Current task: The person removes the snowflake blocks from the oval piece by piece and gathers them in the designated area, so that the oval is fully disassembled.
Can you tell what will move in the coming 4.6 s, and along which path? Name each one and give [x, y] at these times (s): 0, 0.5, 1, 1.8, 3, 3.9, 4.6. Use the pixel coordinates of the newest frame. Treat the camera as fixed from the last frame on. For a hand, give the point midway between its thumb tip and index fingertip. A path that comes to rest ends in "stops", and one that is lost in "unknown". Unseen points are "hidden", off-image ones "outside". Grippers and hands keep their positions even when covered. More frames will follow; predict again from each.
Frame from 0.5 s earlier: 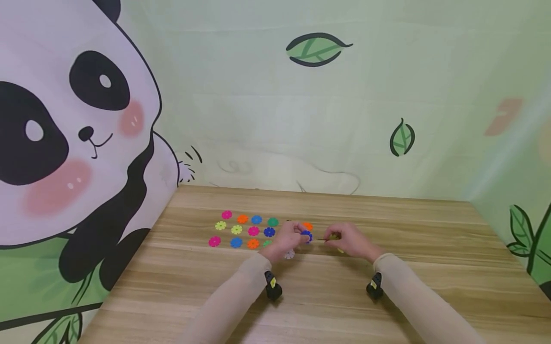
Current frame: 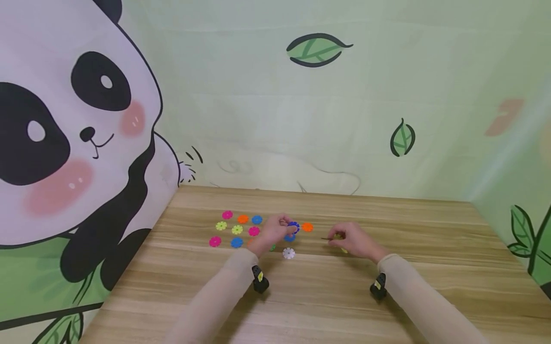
dark blue snowflake block: [294, 227] [301, 234] [306, 240] [308, 240] hidden [310, 241] [310, 241]
brown snowflake block: [327, 239] [327, 239] [326, 239] [325, 239] [317, 238] [313, 233] [311, 235]
yellow snowflake block: [344, 250] [345, 251] [344, 251] [343, 250] hidden [328, 234] [327, 236]
left hand: [291, 222] [299, 230] [303, 234] [302, 234] [311, 235] stops

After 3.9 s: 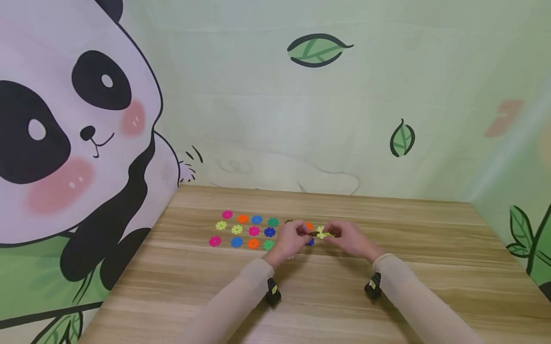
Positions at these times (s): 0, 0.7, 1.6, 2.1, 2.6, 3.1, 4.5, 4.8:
brown snowflake block: [313, 233] [311, 235] [308, 234] [303, 239] [304, 250] [308, 252] [311, 256] [311, 256]
left hand: [306, 231] [309, 231] [306, 230] [300, 236] [300, 246] [304, 248] [311, 233] [309, 235]

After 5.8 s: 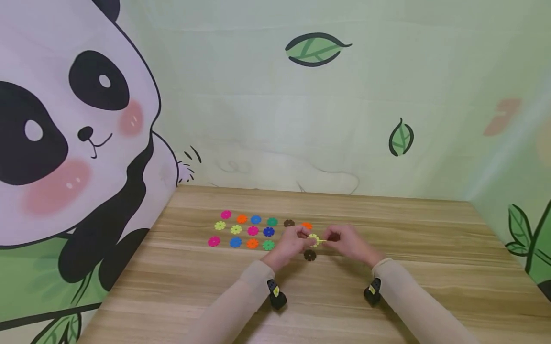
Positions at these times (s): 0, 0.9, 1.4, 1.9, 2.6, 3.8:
yellow snowflake block: [313, 240] [307, 237] [309, 238] [320, 247] [329, 258] [332, 260]
yellow snowflake block: [323, 241] [328, 237] [330, 235] [335, 232] [337, 228] hidden
left hand: [309, 234] [302, 231] [305, 231] [314, 239] [322, 249] unknown
right hand: [316, 237] [322, 234] [324, 231] [328, 229] [330, 225] unknown

